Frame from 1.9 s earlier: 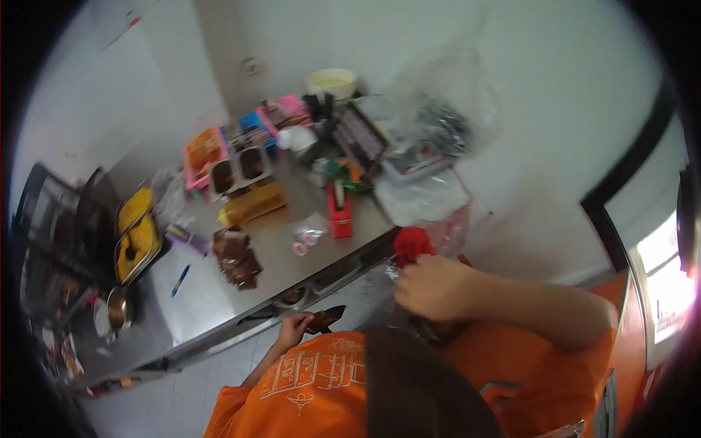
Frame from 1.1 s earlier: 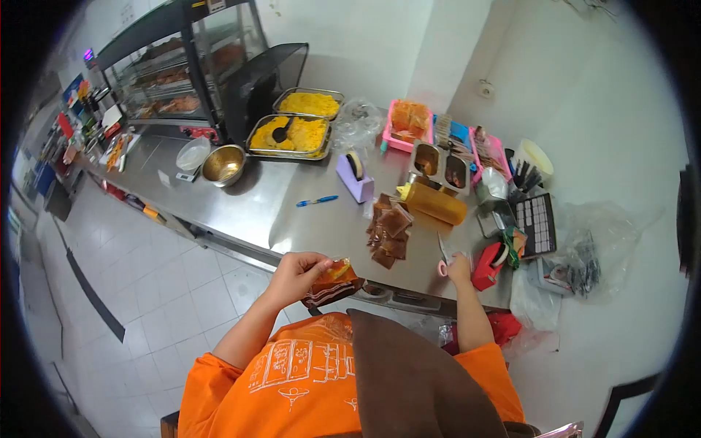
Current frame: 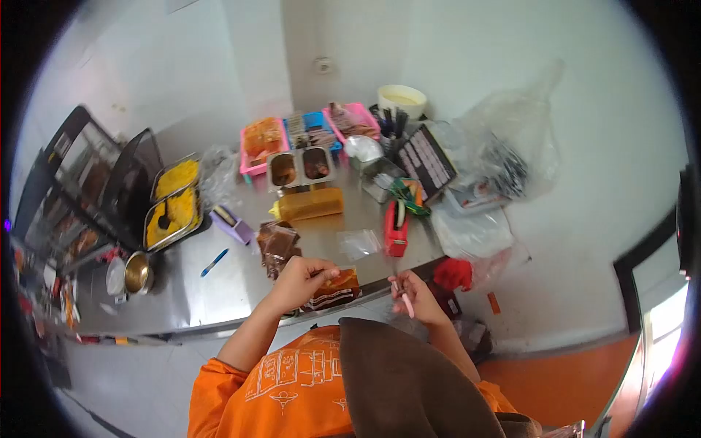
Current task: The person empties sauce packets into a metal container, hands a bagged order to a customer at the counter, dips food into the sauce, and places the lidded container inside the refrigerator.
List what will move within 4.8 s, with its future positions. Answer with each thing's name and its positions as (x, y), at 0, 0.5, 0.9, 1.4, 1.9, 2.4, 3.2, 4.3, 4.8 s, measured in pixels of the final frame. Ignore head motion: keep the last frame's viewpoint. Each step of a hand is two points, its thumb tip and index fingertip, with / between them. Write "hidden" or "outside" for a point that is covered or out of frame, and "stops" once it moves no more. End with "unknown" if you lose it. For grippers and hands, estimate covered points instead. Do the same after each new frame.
clear plastic packet of brown sauce: (334, 289) (450, 297) (499, 312) (507, 335) (351, 319) (200, 403) (82, 384) (46, 303) (39, 295)
pink-handled scissors: (402, 293) (461, 311) (495, 331) (509, 360) (407, 271) (268, 237) hidden hidden hidden
left hand: (335, 272)/(336, 272) (458, 285)/(457, 285) (507, 306)/(506, 305) (507, 333)/(503, 332) (352, 322)/(351, 323) (193, 400)/(196, 400) (73, 386)/(72, 384) unknown
right hand: (390, 303)/(389, 279) (461, 327)/(471, 309) (499, 345)/(506, 333) (517, 349)/(524, 350) (410, 279)/(416, 261) (264, 256)/(269, 247) (87, 381)/(95, 393) (44, 295)/(46, 296) (39, 292)/(39, 283)

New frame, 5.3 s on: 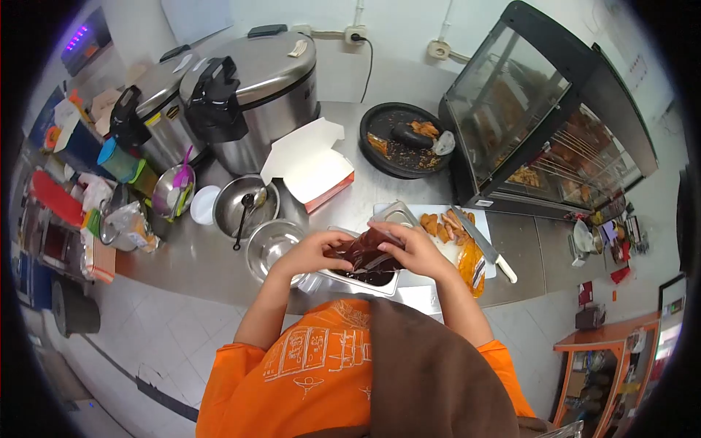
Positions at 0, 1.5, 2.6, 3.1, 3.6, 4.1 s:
clear plastic packet of brown sauce: (367, 252) (369, 249) (358, 250) (356, 251) (349, 251) (348, 243)
left hand: (349, 265)/(355, 246) (359, 243)/(357, 238) (357, 252)/(348, 236) (332, 256)/(331, 239) (353, 272)/(349, 228) (354, 247)/(349, 233)
right hand: (384, 247)/(374, 227) (394, 252)/(397, 253) (380, 234)/(368, 229) (414, 225)/(392, 242) (405, 214)/(395, 243) (372, 220)/(372, 210)

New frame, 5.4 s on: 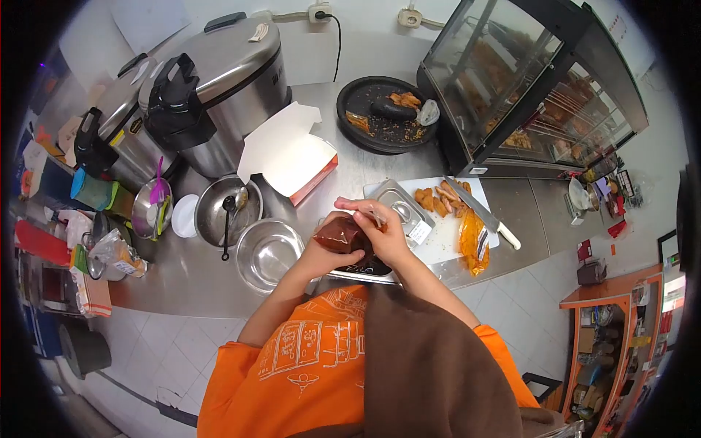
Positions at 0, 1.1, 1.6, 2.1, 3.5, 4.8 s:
clear plastic packet of brown sauce: (344, 235) (345, 226) (345, 224) (344, 231) (347, 224) (352, 219)
left hand: (362, 253)/(354, 221) (367, 256)/(357, 218) (364, 247)/(349, 215) (364, 247)/(347, 210) (360, 243)/(343, 208) (359, 238)/(339, 212)
right hand: (354, 217)/(342, 207) (332, 225)/(343, 223) (337, 233)/(337, 204) (328, 229)/(329, 225) (335, 239)/(334, 209) (338, 231)/(340, 209)

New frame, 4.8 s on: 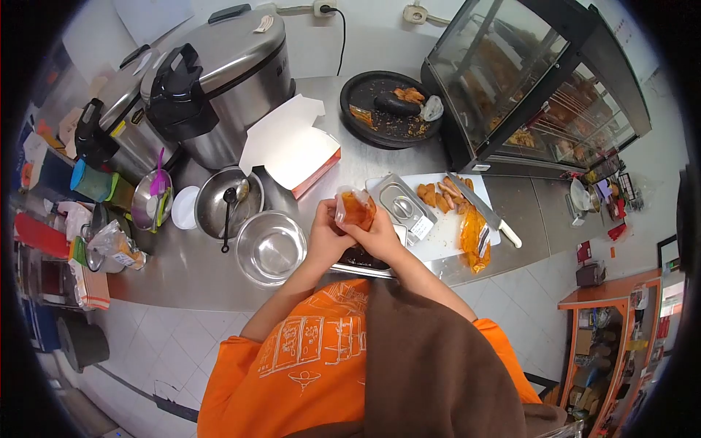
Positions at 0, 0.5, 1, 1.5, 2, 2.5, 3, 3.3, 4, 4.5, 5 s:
clear plastic packet of brown sauce: (355, 211) (371, 206) (380, 203) (378, 200) (376, 195) (385, 199) (392, 201) (396, 199) (405, 215) (485, 232) (559, 342)
left hand: (362, 231)/(342, 204) (350, 236)/(349, 226) (354, 241)/(354, 230) (357, 240)/(356, 233) (356, 241)/(355, 231) (359, 242)/(356, 237) (358, 241)/(356, 236) (359, 238)/(357, 236) (331, 229)/(330, 226) (421, 258)/(429, 242) (556, 353)/(572, 337)
right hand: (341, 224)/(343, 202) (353, 207)/(354, 197) (364, 199)/(365, 205) (362, 193)/(364, 204) (356, 198)/(362, 193) (364, 193)/(368, 205) (374, 190)/(378, 206) (378, 188)/(382, 203) (405, 212)/(401, 211) (502, 229)/(491, 217) (561, 338)/(560, 330)

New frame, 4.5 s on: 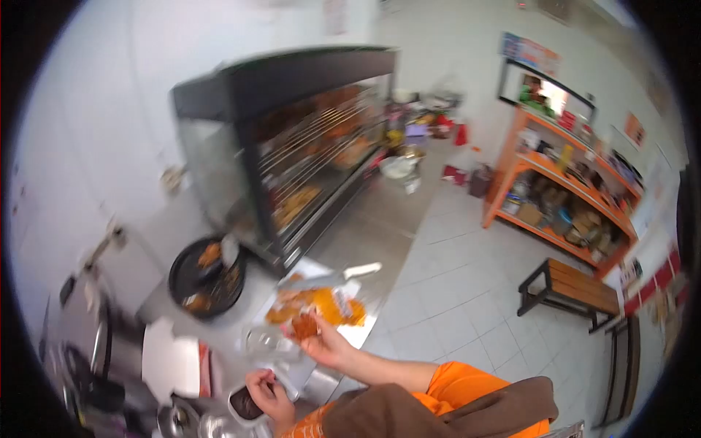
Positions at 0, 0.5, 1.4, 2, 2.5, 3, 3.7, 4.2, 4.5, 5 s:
clear plastic packet of brown sauce: (303, 325) (478, 287) (506, 191) (470, 193) (483, 173) (492, 170) (494, 177) (494, 179) (492, 182) (499, 203)
bagged red food box with receipt: hidden (523, 145) (523, 145) (523, 145) (523, 145) (523, 145) (522, 146) (531, 134) (543, 111) (545, 105)
left hand: (277, 384)/(266, 375) (484, 296)/(483, 272) (508, 190)/(505, 190) (473, 192)/(467, 192) (485, 171)/(479, 169) (493, 168)/(489, 168) (496, 176)/(492, 177) (496, 179)/(492, 179) (494, 182)/(490, 182) (499, 200)/(495, 203)
right hand: (311, 311)/(298, 311) (477, 281)/(468, 280) (522, 274)/(522, 281) (540, 236)/(541, 240) (537, 154)/(535, 155) (537, 140)/(536, 140) (525, 136)/(524, 135) (536, 124)/(535, 124) (549, 97)/(548, 98) (549, 94)/(548, 92)

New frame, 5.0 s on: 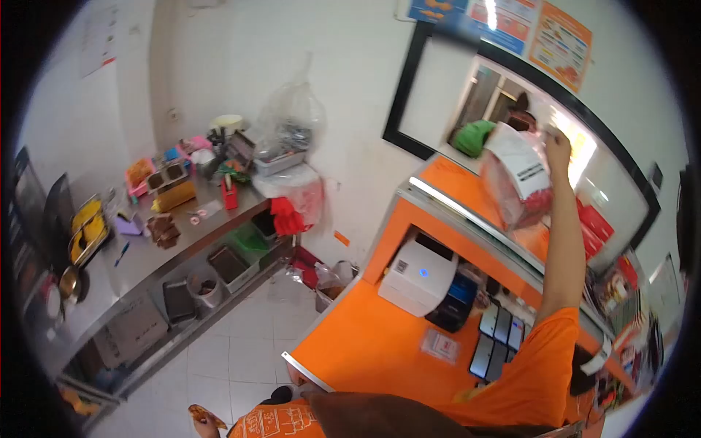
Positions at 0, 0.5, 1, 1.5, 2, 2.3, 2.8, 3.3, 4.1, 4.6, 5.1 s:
clear plastic packet of brown sauce: (206, 416) outside outside hidden hidden hidden hidden hidden hidden hidden hidden
left hand: (205, 412)/(198, 411) outside unknown
right hand: (547, 135)/(544, 127) (495, 137)/(499, 126) (157, 429)/(153, 413) unknown

